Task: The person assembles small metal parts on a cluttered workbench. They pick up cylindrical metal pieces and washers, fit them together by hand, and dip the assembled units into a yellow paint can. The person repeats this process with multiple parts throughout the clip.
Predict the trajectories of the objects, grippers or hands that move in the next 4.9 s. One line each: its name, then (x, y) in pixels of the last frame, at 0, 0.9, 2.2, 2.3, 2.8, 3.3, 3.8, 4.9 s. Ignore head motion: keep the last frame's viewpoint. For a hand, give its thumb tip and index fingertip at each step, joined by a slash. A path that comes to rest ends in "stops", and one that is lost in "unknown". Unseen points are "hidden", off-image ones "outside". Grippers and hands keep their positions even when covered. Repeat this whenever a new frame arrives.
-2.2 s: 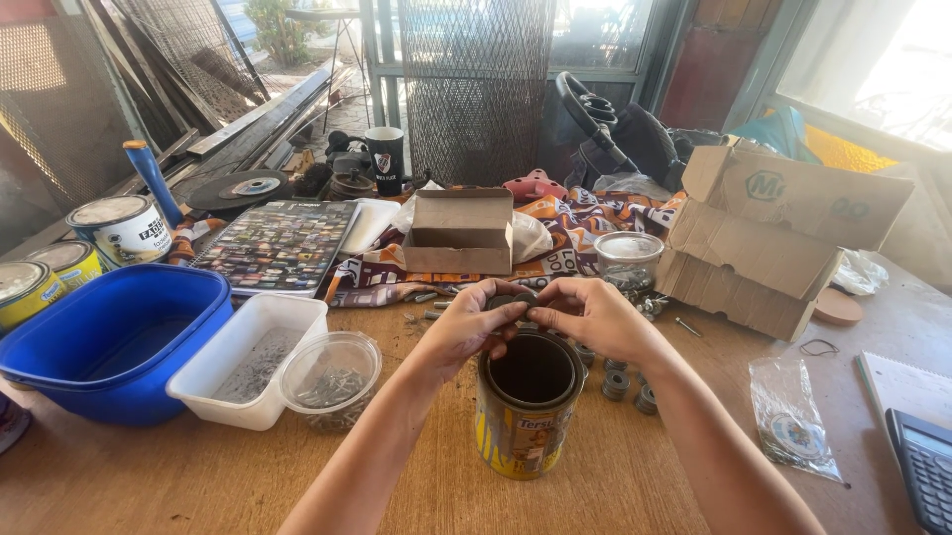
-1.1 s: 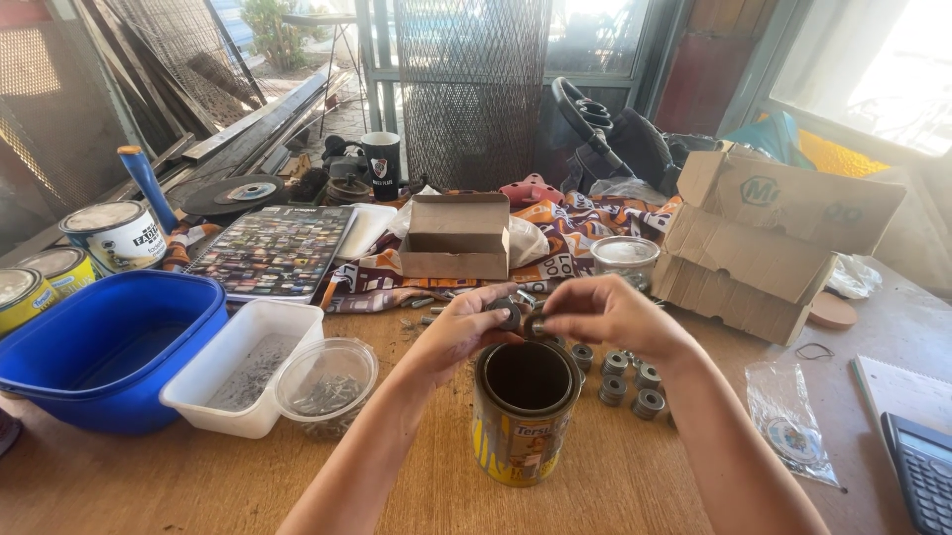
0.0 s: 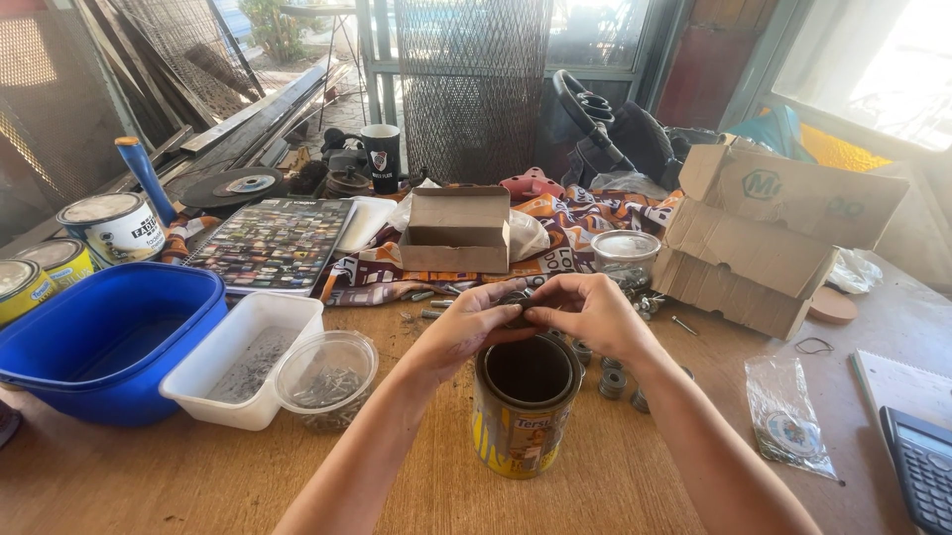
metal washer: hidden hidden hidden hidden hidden (526, 310) (567, 249) hidden
left hand: (526, 309)/(534, 283) (502, 295)/(508, 269) (500, 316)/(505, 277) (500, 317)/(505, 277) (512, 318)/(523, 278) (521, 320)/(531, 283) (509, 308)/(507, 272) (509, 305)/(513, 267)
right hand: (526, 316)/(527, 303) (550, 309)/(547, 305) (585, 256)/(580, 250) (583, 258)/(579, 251) (538, 335)/(536, 326) (533, 317)/(531, 304) (581, 259)/(581, 250) (540, 306)/(538, 289)

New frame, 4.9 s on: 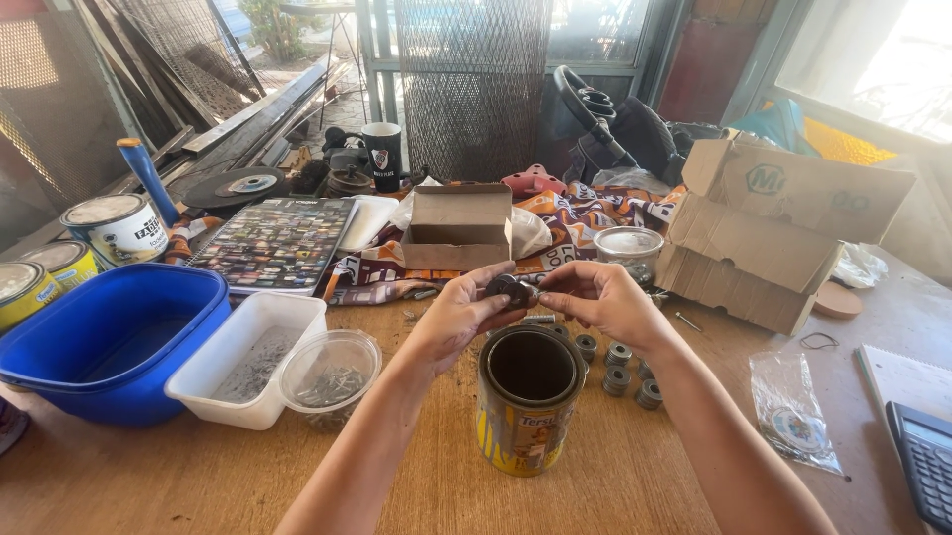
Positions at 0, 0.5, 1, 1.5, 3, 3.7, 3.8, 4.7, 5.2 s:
stack of metal washers: (509, 291) (497, 284) (499, 287) (502, 285) (491, 276) (511, 287) (519, 287) (554, 272) hidden
metal washer: hidden (529, 282) (555, 257) hidden hidden hidden hidden hidden hidden
left hand: (509, 301)/(514, 262) (508, 284)/(510, 260) (506, 288)/(513, 268) (500, 289)/(509, 266) (492, 270)/(498, 259) (517, 272)/(518, 274) (522, 277)/(522, 275) (489, 251)/(505, 255) (482, 250)/(499, 254)
right hand: (541, 301)/(538, 284) (545, 288)/(541, 281) (571, 262)/(569, 255) (526, 335)/(523, 328) (600, 235)/(596, 230) (531, 310)/(532, 300) (536, 302)/(534, 291) (567, 279)/(561, 276) (554, 295)/(555, 289)

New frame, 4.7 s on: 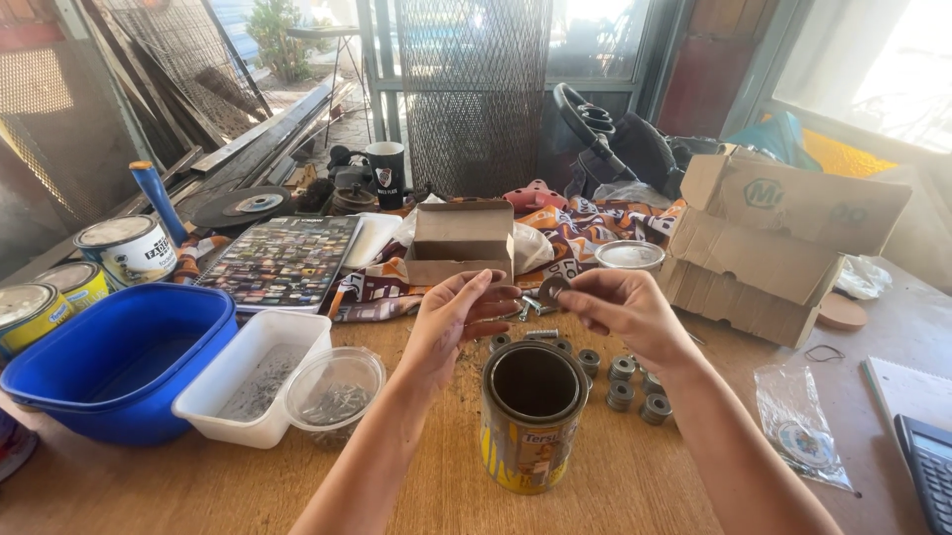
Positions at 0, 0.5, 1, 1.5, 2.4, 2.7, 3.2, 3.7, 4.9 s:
stack of metal washers: (589, 363) (589, 363) (584, 358) (580, 359) (587, 312) (548, 281) (518, 289) (529, 304) (523, 293)
left hand: (488, 272)/(504, 275) (481, 271)/(498, 274) (479, 269)/(496, 274) (480, 274)/(497, 277) (524, 311)/(524, 298) (543, 309)/(536, 300) (506, 270)/(537, 295) (525, 287)/(532, 307) (524, 282)/(526, 296)
right hand: (566, 298)/(561, 295) (554, 314)/(555, 308) (597, 374)/(573, 354) (584, 386)/(574, 369) (593, 338)/(581, 318) (558, 304)/(538, 286) (521, 300)/(489, 269) (528, 325)/(522, 282) (544, 346)/(538, 325)

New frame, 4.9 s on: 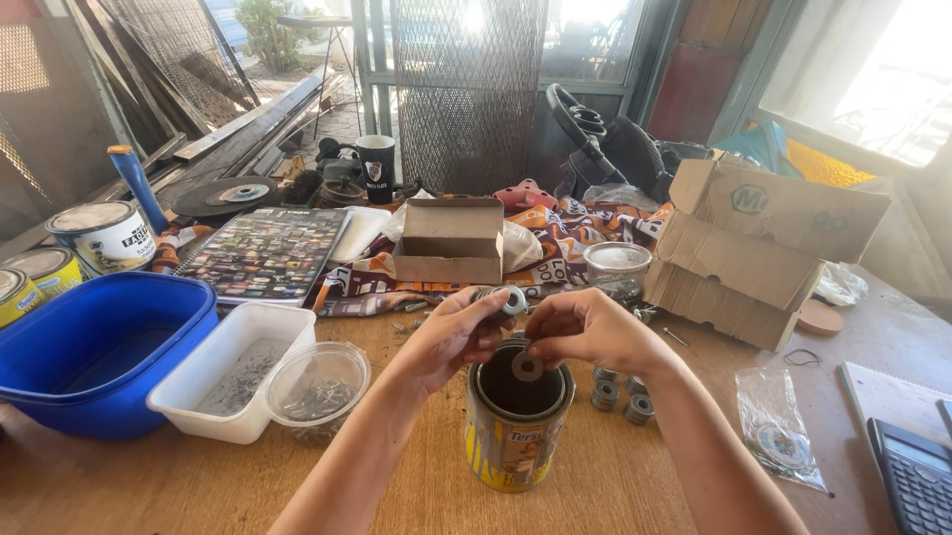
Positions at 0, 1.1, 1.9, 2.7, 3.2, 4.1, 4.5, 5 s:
right hand: (526, 357)/(521, 335) (533, 292)/(534, 285) (507, 345)/(505, 335) (511, 314)/(518, 292) (534, 297)/(534, 288) (521, 337)/(521, 326) (517, 317)/(523, 297) (525, 314)/(529, 301)

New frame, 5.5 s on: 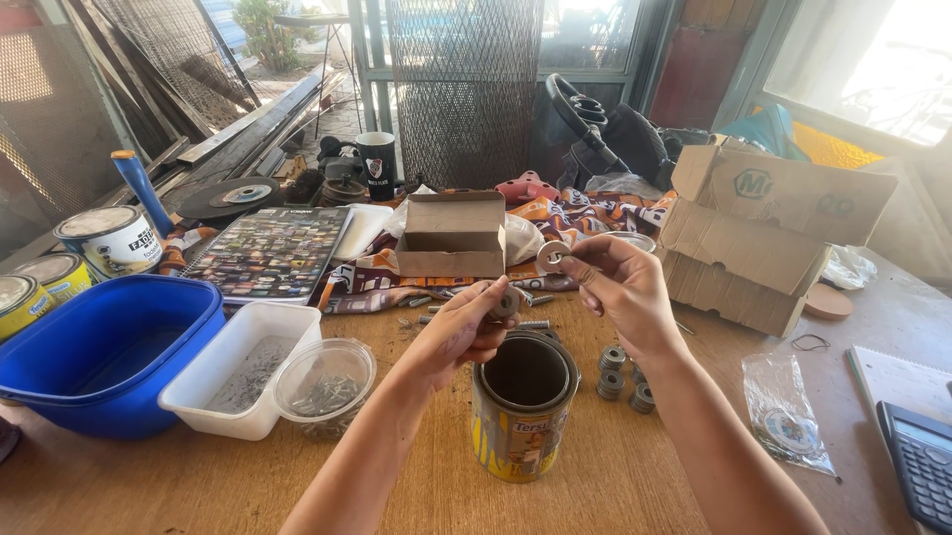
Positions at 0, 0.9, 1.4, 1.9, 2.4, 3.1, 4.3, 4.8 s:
stack of metal washers: (504, 303) (502, 302) (521, 309) (521, 317) (501, 307) (502, 301) (516, 318) (503, 311)
metal washer: hidden hidden hidden hidden (547, 273) (533, 342) hidden hidden
metal washer: hidden hidden hidden hidden hidden hidden (530, 312) (556, 270)
left hand: (506, 275)/(518, 299) (505, 273)/(517, 297) (522, 287)/(531, 310) (522, 283)/(529, 314) (501, 271)/(521, 296) (496, 269)/(517, 290) (519, 301)/(530, 313) (501, 295)/(529, 301)
right hand: (563, 260)/(568, 255) (525, 334)/(524, 324) (515, 323)/(520, 289) (522, 313)/(526, 296) (559, 274)/(559, 261) (540, 339)/(532, 328) (531, 310)/(534, 300) (563, 268)/(566, 265)

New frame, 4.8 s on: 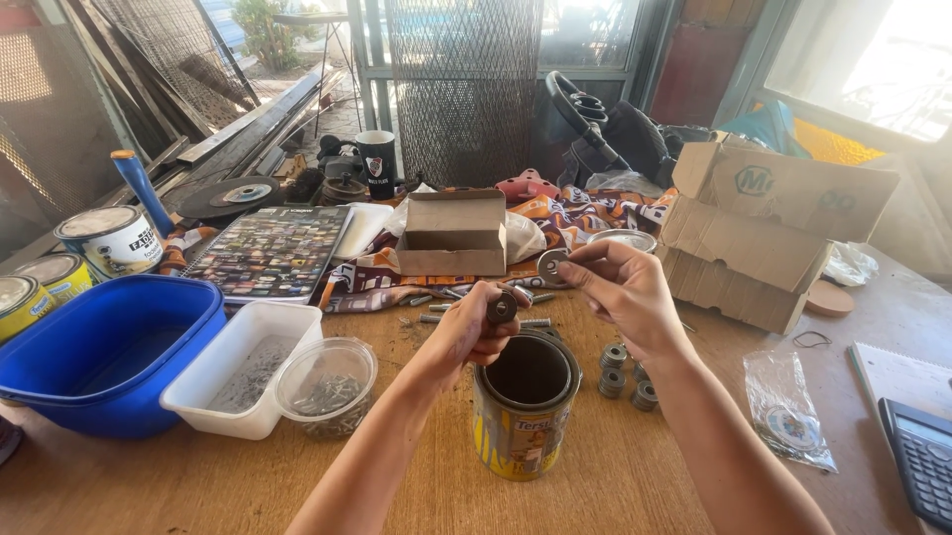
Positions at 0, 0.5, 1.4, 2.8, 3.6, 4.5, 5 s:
stack of metal washers: (501, 309) (505, 311) (522, 294) (507, 283) (520, 292) (514, 283) (511, 283)
metal washer: hidden hidden hidden hidden hidden (547, 266) (536, 293)
left hand: (500, 293)/(528, 299) (504, 295)/(529, 299) (525, 290)/(545, 304) (509, 282)/(519, 287) (521, 292)/(526, 298) (503, 278)/(523, 284) (499, 275)/(516, 279)
right hand: (561, 266)/(564, 262) (527, 341)/(528, 332) (526, 302)/(533, 281) (540, 321)/(531, 312) (526, 315)/(534, 281) (554, 274)/(560, 260) (546, 298)/(548, 282)

